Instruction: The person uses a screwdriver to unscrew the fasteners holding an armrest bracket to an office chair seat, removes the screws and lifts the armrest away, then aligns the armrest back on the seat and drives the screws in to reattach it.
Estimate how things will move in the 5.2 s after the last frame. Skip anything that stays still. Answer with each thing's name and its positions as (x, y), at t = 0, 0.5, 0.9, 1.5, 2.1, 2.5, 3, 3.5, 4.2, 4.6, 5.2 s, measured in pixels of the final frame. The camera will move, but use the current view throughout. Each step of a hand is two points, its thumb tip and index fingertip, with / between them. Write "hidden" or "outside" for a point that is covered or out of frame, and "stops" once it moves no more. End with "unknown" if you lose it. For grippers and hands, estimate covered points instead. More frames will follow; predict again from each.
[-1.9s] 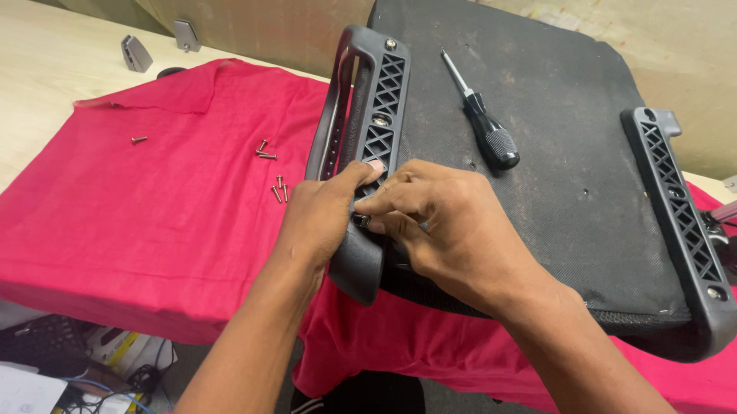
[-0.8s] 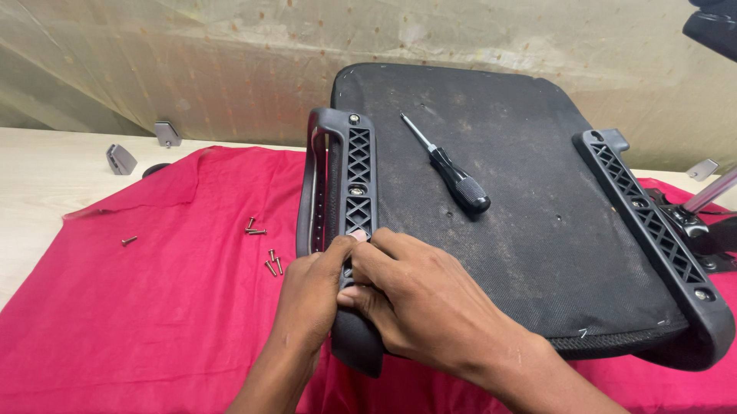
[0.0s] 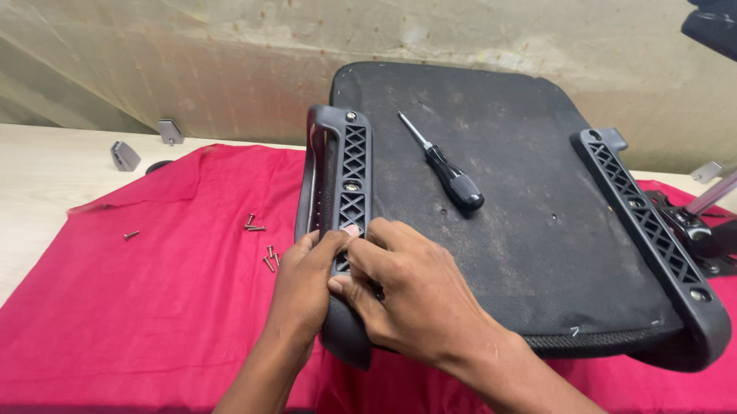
left hand: (342, 230)/(354, 240) (344, 233)/(354, 244) (341, 231)/(353, 244) (343, 232)/(353, 245) (346, 232)/(353, 251) stops
right hand: (341, 286)/(358, 273) (336, 288)/(363, 281) (338, 291)/(362, 284) (338, 295)/(358, 283) (344, 293)/(349, 284) (345, 293)/(345, 285) (340, 290)/(352, 283) (338, 289)/(360, 286) (348, 291)/(353, 284) (343, 294)/(352, 277) (342, 288)/(358, 286)

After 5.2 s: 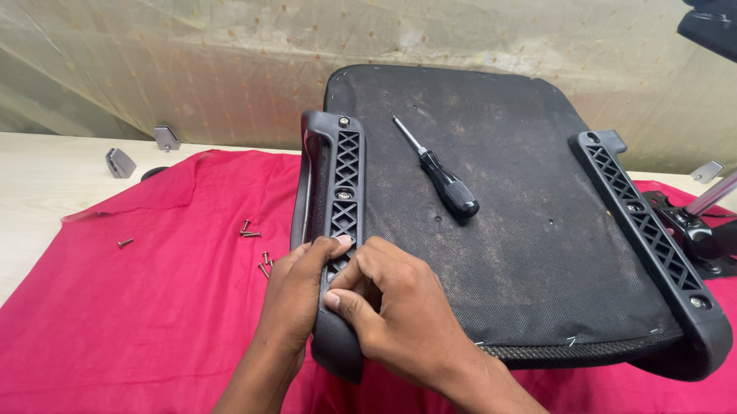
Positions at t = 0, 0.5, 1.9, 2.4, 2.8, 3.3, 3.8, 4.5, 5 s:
right hand: (332, 296)/(348, 294) (327, 297)/(353, 294) (329, 287)/(363, 293) (327, 293)/(358, 295) stops

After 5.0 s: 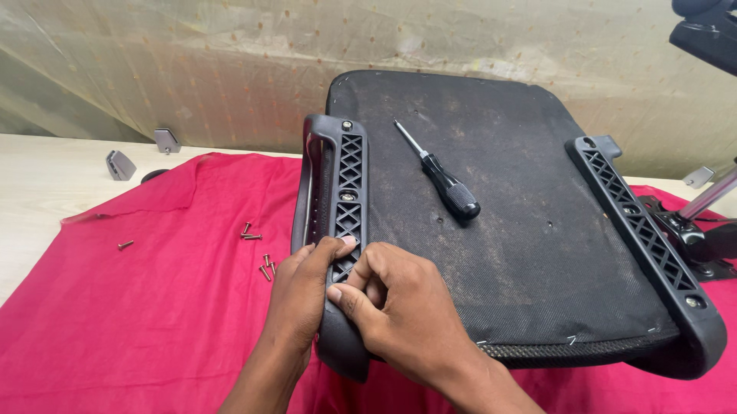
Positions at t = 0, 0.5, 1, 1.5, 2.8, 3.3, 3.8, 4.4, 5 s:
black-handled screwdriver: (436, 173) (436, 173) (439, 170) (433, 170) (411, 193) (371, 189) (365, 192) (349, 187) (367, 193)
left hand: (341, 237)/(349, 256) (339, 240)/(349, 256) (345, 234)/(354, 255) (343, 237)/(352, 255) (329, 277)/(333, 261) (362, 259)/(356, 274) (371, 259)/(362, 269) (344, 237)/(350, 252) (344, 254)/(350, 270)
right hand: (335, 290)/(363, 295) (341, 290)/(368, 303) (457, 208)/(482, 185) (441, 183)/(459, 166) (420, 168)/(450, 90) (353, 197)/(355, 68) (366, 189)/(333, 70) (336, 208)/(307, 98) (331, 177)/(324, 73)

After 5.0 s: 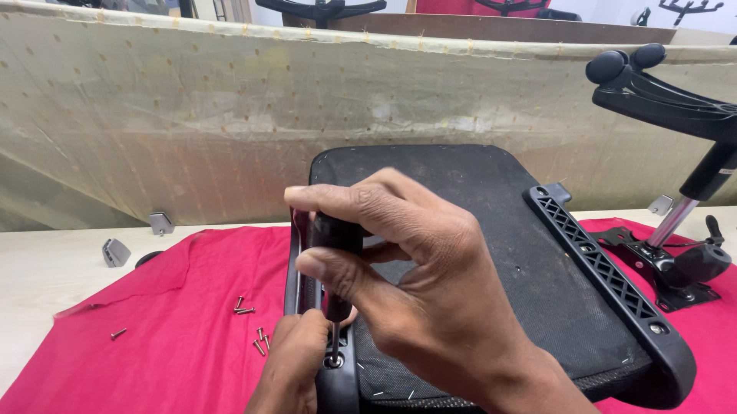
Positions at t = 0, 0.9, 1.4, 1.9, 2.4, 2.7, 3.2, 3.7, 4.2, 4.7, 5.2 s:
black-handled screwdriver: (337, 274) (346, 274) (339, 269) (341, 269) (351, 273) (345, 274) (350, 284) (352, 284) (342, 287) (335, 283) (341, 281)
left hand: (334, 319)/(341, 335) (344, 313)/(345, 332) (337, 315)/(346, 331) (348, 305)/(349, 323) (344, 313)/(349, 323) (339, 315)/(344, 320) (337, 320)/(342, 326) (342, 313)/(350, 324) (340, 314)/(347, 323) (348, 304)/(349, 327) (353, 301)/(357, 315)
right hand: (306, 268)/(295, 194) (326, 272)/(314, 191) (330, 262)/(298, 192) (332, 248)/(309, 182) (313, 273)/(307, 203) (339, 278)/(313, 187) (352, 280)/(323, 200) (362, 278)/(337, 195) (337, 270)/(324, 202) (322, 285)/(308, 218) (310, 289)/(300, 224)

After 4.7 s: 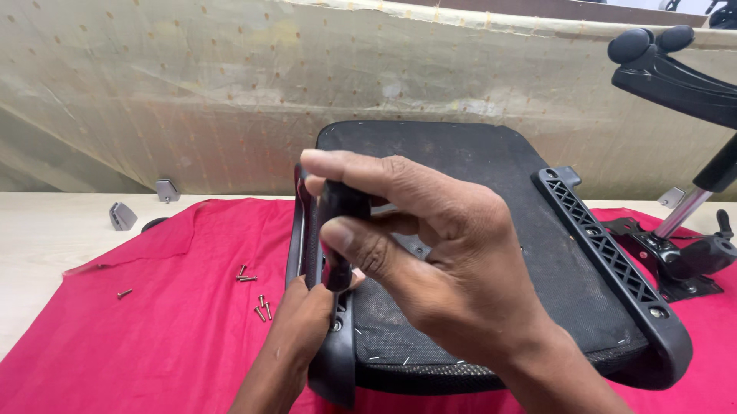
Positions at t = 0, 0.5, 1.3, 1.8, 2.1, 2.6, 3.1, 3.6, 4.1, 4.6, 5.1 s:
black-handled screwdriver: (341, 236) (347, 235) (340, 229) (347, 227) (345, 230) (340, 229) (353, 220) (350, 226) (340, 229) (344, 226) (348, 230)
left hand: (351, 271)/(351, 295) (356, 269)/(359, 283) (345, 262)/(346, 277) (339, 279)/(338, 285) (339, 277)/(335, 299) (340, 285)/(336, 305) (350, 280)/(339, 305) (329, 288)/(334, 302) (333, 280)/(337, 304) stops
right hand: (328, 236)/(315, 169) (316, 241)/(307, 175) (339, 248)/(308, 165) (338, 228)/(303, 143) (326, 240)/(302, 173) (323, 235)/(302, 155) (338, 220)/(325, 127) (320, 242)/(319, 158) (321, 243)/(306, 159) (342, 230)/(315, 138) (332, 235)/(309, 168)

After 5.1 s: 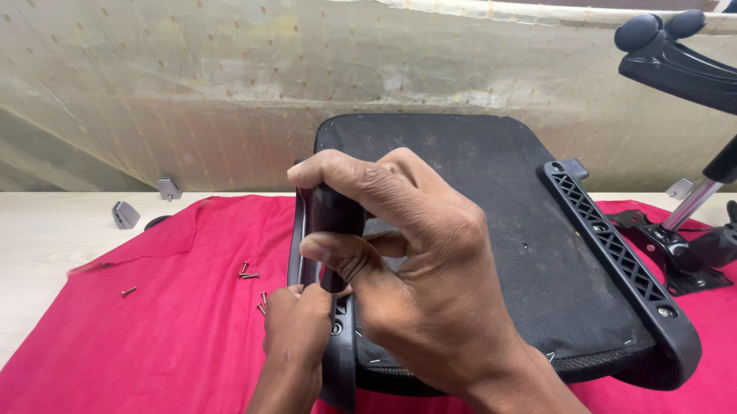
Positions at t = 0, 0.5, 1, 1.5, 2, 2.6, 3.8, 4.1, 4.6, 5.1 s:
black-handled screwdriver: (334, 238) (320, 233) (344, 237) (385, 229) (411, 105) (363, 97) (346, 83) (342, 81) (345, 80) (334, 91)
silver screw: (335, 167) (335, 167) (335, 167) (335, 167) (335, 167) (345, 158) (337, 154) (337, 152) (340, 152) hidden
left hand: (330, 280)/(333, 304) (334, 269)/(340, 292) (331, 290)/(341, 302) (339, 261)/(348, 295) (363, 209)/(329, 179) (359, 192)/(332, 165) (356, 190)/(329, 166) (356, 192)/(329, 167) (351, 190)/(330, 169) (345, 163)/(342, 167)
right hand: (319, 243)/(290, 175) (310, 254)/(277, 152) (297, 245)/(308, 170) (357, 243)/(391, 140) (395, 106)/(431, 19) (346, 103)/(358, 27) (323, 99)/(338, 25) (318, 99)/(333, 21) (321, 85)/(334, 17) (317, 72)/(315, 39)

